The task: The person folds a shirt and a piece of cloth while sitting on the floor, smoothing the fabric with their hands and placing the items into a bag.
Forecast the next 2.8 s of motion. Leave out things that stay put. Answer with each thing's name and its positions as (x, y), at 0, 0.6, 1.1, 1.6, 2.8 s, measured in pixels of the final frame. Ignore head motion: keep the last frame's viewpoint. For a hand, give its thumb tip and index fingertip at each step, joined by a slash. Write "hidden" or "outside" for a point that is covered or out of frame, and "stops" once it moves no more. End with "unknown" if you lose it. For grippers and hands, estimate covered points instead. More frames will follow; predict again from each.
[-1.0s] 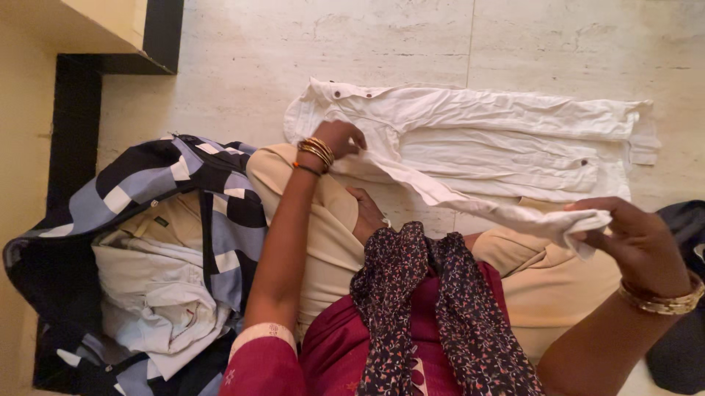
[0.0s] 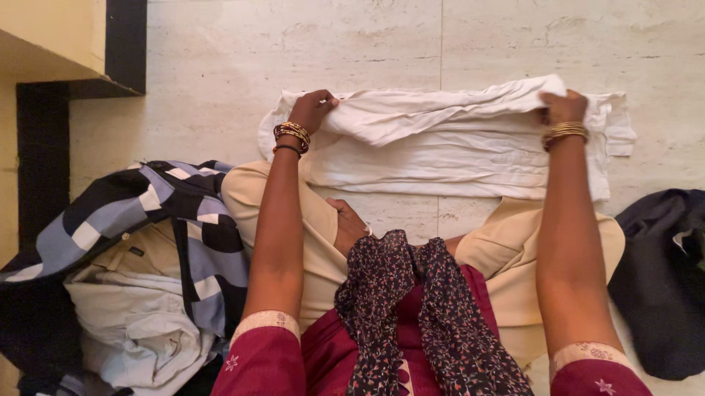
white long-sleeved shirt: (446, 141) (444, 142) (440, 141) (441, 137) (440, 115)
left hand: (338, 102)/(333, 105) (344, 109)/(336, 103) (388, 112)/(386, 94) (395, 124)/(380, 94) (394, 106)/(382, 76)
right hand: (542, 90)/(553, 87) (568, 108)/(580, 105) (447, 113)/(450, 90) (422, 120)/(436, 92) (483, 90)/(501, 66)

